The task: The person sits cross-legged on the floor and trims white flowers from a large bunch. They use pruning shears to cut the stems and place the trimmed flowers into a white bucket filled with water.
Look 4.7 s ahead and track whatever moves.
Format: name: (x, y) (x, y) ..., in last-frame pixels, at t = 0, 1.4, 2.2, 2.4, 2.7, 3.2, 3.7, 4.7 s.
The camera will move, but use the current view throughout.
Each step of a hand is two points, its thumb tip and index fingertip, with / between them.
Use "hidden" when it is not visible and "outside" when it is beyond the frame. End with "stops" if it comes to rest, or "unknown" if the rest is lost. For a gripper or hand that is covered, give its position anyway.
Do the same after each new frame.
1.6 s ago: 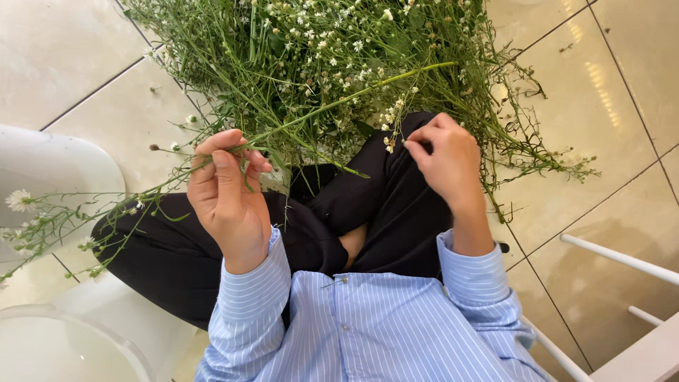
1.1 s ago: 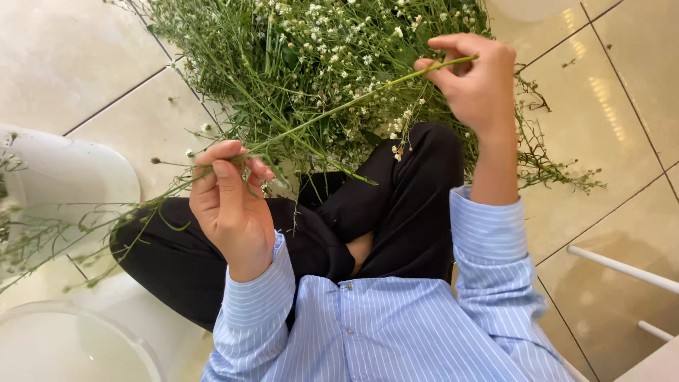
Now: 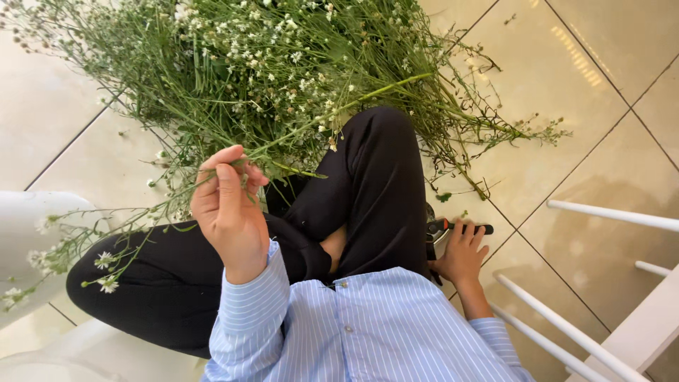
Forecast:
long white aster stem: (223, 172) (171, 174) (170, 168) (169, 166) (164, 161) (167, 160) (206, 163) (163, 191)
black pruning shears: (446, 228) (396, 154) (393, 149) (394, 148) (400, 135) (452, 136) (448, 220) (454, 230)
left hand: (219, 168)/(237, 152) (169, 172)/(191, 161) (173, 164)/(195, 154) (170, 162)/(190, 150) (168, 156)/(187, 144) (158, 159)/(177, 149) (214, 157)/(229, 145) (215, 171)/(229, 158)
right hand: (425, 265)/(460, 221) (405, 194)/(389, 171) (401, 190)/(393, 169) (401, 188)/(396, 168) (399, 172)/(399, 160) (441, 176)/(428, 142) (428, 241)/(456, 220) (334, 129)/(336, 127)

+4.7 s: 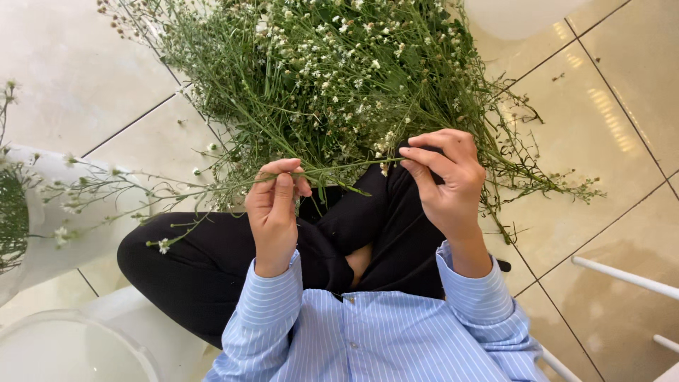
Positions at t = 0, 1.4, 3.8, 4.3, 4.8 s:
long white aster stem: (239, 183) (336, 101) outside outside outside
left hand: (284, 173)/(298, 163) (350, 112)/(360, 98) outside (75, 127)/outside (174, 177)/(123, 166)
right hand: (401, 154)/(402, 152) (375, 150)/(369, 154) outside (14, 239)/(20, 234) (72, 225)/(37, 201)

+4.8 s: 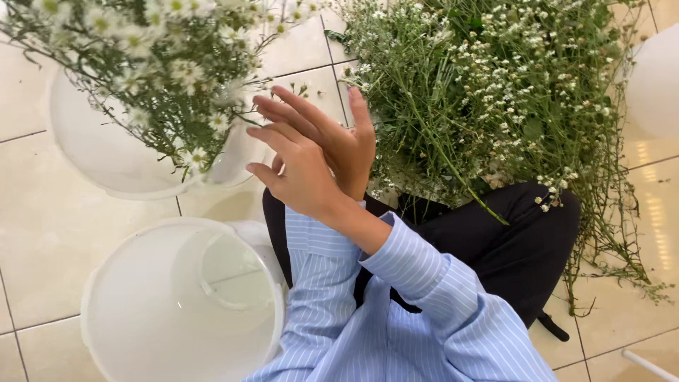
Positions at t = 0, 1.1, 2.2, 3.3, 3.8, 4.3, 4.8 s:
bunch of white asters: (536, 85) (536, 85) (602, 129) (635, 115) outside outside outside
left hand: (358, 142)/(325, 115) (461, 214)/(456, 215) (450, 224)/(448, 214) (452, 224)/(451, 216) (448, 227)/(444, 217) stops
right hand: (277, 150)/(256, 118) (594, 201)/(632, 193) (650, 194)/(672, 193) (670, 157)/(653, 161) outside outside outside

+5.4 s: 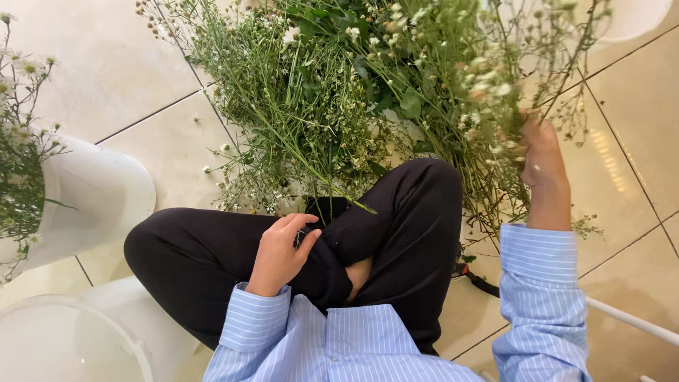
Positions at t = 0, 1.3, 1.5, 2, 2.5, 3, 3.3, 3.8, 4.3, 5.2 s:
bunch of white asters: (504, 69) (394, 104) (405, 97) (418, 79) (417, 67) (455, 64) (429, 73) (395, 80) (389, 86) (426, 80)
left hand: (317, 232)/(316, 221) (331, 233)/(332, 223) (332, 233)/(333, 222) (371, 220)/(373, 211) (437, 154)/(424, 118) (445, 160)/(413, 122) (411, 131)/(381, 109) (356, 94)/(394, 86) (374, 105)/(393, 95) (468, 181)/(468, 165)
right hand: (527, 108)/(513, 125) (446, 151)/(473, 127) (455, 150)/(469, 146) (457, 118)/(471, 124) (448, 117)/(471, 101) (463, 118)/(468, 126) (453, 133)/(459, 130) (457, 146)/(451, 149) (444, 142)/(447, 145) (473, 116)/(465, 124)

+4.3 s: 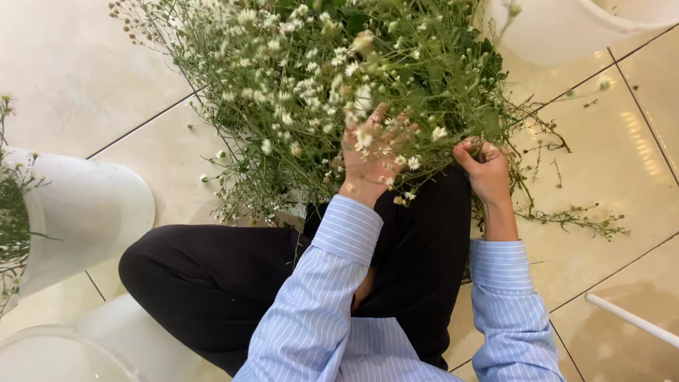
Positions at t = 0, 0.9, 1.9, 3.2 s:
bunch of white asters: (393, 90) (435, 79) (471, 79) (486, 79)
branched white aster stem: hidden hidden (401, 137) (331, 200)
left hand: (375, 116)/(397, 102) (480, 211)/(481, 188) (434, 178)/(470, 143) (465, 205)/(470, 204)
right hand: (455, 149)/(459, 151) (488, 119)/(480, 127) (488, 137)/(497, 115) (500, 106)/(507, 93)

